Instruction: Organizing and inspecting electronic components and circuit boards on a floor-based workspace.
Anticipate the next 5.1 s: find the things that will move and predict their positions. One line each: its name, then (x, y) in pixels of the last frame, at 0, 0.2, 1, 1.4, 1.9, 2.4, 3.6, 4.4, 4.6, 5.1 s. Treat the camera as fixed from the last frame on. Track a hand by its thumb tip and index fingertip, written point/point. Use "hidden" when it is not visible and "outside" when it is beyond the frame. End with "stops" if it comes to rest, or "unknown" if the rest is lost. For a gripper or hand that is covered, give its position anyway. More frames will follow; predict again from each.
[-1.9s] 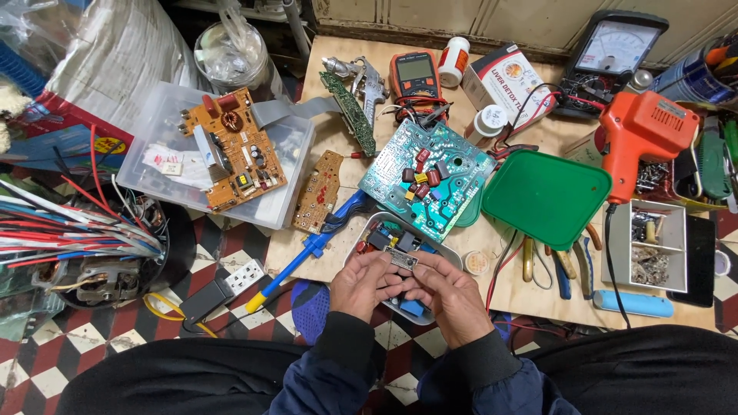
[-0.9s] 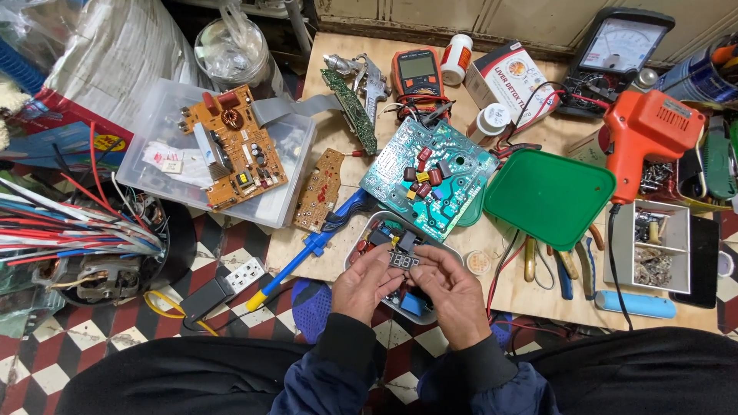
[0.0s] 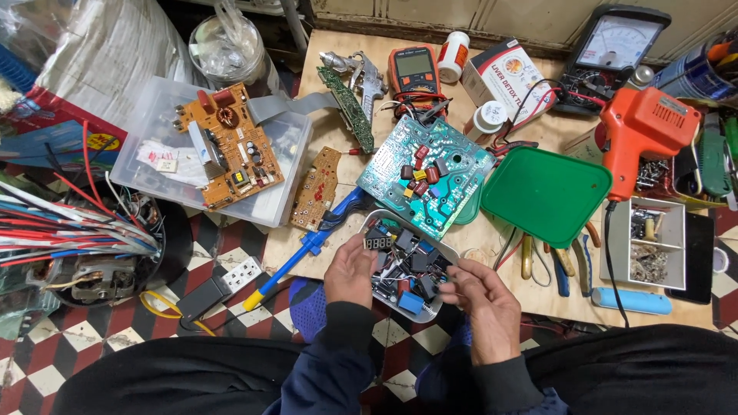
tiny green circuit board: hidden hidden hidden hidden hidden (440, 271) (383, 249) (392, 244) stops
left hand: (368, 257)/(363, 239) (385, 268)/(379, 243) (420, 268)/(417, 257) (410, 276)/(407, 271) (424, 294)/(413, 270) (420, 276)/(419, 253) (387, 258)/(377, 242) (434, 270)/(438, 256) (430, 268)/(431, 249) (433, 271)/(436, 255)
right hand: (466, 280)/(459, 264) (474, 286)/(470, 271) (452, 285)/(457, 289) (452, 286)/(456, 288) (453, 285)/(456, 287) (463, 286)/(458, 283) (449, 286)/(454, 259) (420, 335)/(423, 315) (425, 338)/(426, 308) (426, 338)/(433, 313)

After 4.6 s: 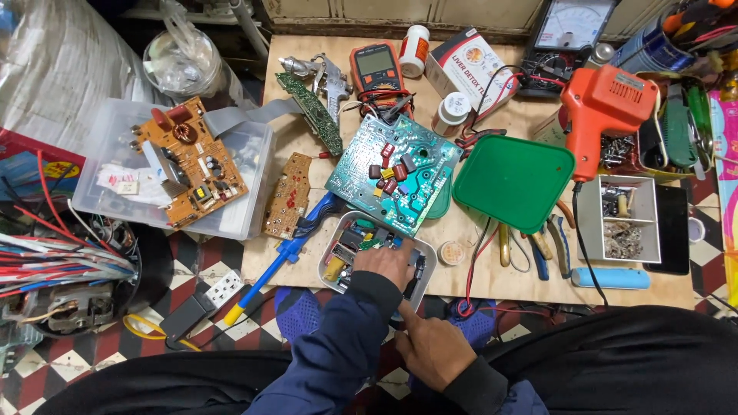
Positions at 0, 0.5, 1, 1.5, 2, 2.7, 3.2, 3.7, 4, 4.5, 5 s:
small blue and black component: hidden hidden hidden hidden (414, 263) (404, 282) (404, 285) (383, 277) hidden hidden hidden
left hand: (406, 265)/(405, 246) (408, 268)/(409, 252) (407, 269)/(406, 251) (415, 265)/(409, 252) (408, 267)/(399, 268) (393, 290)/(394, 285) (392, 288)/(395, 283) (370, 277)/(375, 277) (355, 248)/(356, 241) (385, 190)/(364, 152) (376, 191)/(375, 168)
right hand: (403, 337)/(402, 306) (405, 337)/(410, 311) (405, 338)/(409, 307) (407, 340)/(411, 310) (413, 332)/(411, 301) (420, 286)/(408, 285) (418, 288)/(406, 288) (417, 287)/(405, 286) (423, 261)/(411, 260) (401, 179)/(412, 141) (387, 186)/(380, 164)

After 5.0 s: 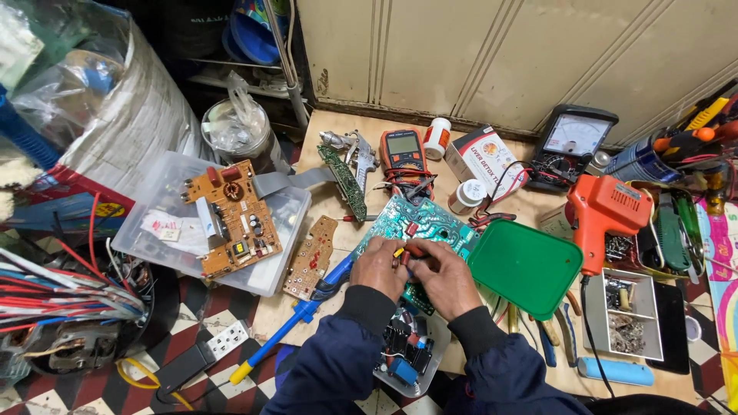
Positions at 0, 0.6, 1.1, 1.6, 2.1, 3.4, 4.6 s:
clear plastic tub of components: (402, 346) (402, 346) (402, 346) (383, 338) (389, 348) (389, 342) (393, 349)
green plastic lid: (525, 267) (525, 267) (525, 267) (525, 267) (525, 267) (513, 294) (393, 344)
bunch of red and yellow capacitors: (404, 255) (393, 325) (393, 325) (393, 325) (393, 325) (393, 325) hidden
left hand: (401, 268)/(401, 245) (380, 324)/(381, 303) (401, 298)/(393, 283) (402, 373)/(390, 357) (379, 346)/(375, 342) (321, 315)/(328, 300) (357, 301)/(354, 288)
right hand: (413, 265)/(408, 244) (417, 303)/(414, 289) (408, 245)/(405, 232) (411, 256)/(413, 253) (479, 308)/(474, 304) (532, 352)/(549, 335) (440, 356)/(447, 346)

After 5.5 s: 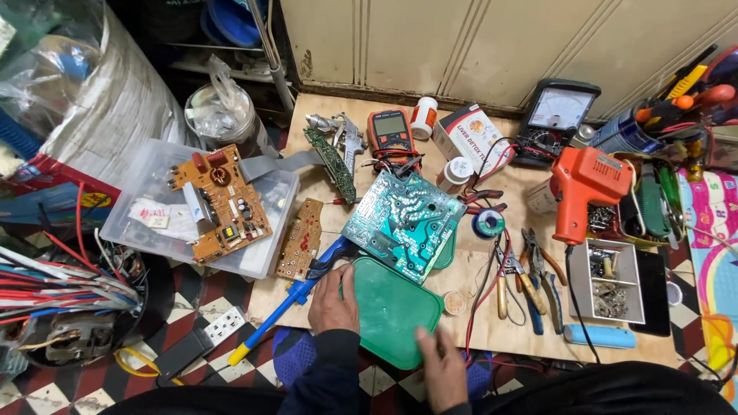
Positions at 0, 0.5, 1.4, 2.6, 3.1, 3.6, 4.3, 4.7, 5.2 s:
clear plastic tub of components: (391, 315) (388, 314) (387, 315) (387, 315) (389, 291) hidden hidden hidden hidden
green plastic lid: (391, 311) (388, 311) (387, 312) (387, 312) (390, 286) (434, 244) stops
large green circuit board: (404, 224) (404, 224) (385, 207) (363, 177) (346, 197) (368, 232) (401, 217) stops
green-lidded plastic tub: (442, 252) (442, 252) (424, 234) hidden (374, 363) (377, 310) (391, 309) (393, 314) (385, 312)
left hand: (351, 276)/(347, 272) (353, 270)/(346, 259) (344, 199)/(334, 192) (307, 199)/(304, 185) (285, 218)/(286, 201) (304, 243)/(307, 227) (338, 246)/(334, 231) (341, 292)/(347, 276) (312, 298)/(332, 291)
right hand: (421, 337)/(427, 329) (416, 342)/(422, 334) (438, 237)/(450, 246) unknown

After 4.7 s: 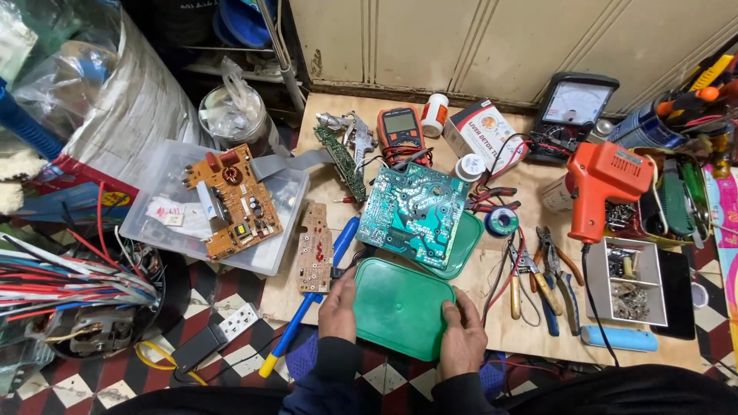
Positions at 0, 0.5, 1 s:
green-lidded plastic tub: (402, 308) (395, 306) (381, 322)
left hand: (350, 286)/(356, 271) (322, 292)/(341, 285) (341, 308)/(326, 292)
right hand: (448, 307)/(452, 290) (455, 302)/(450, 295) (434, 339)/(445, 325)

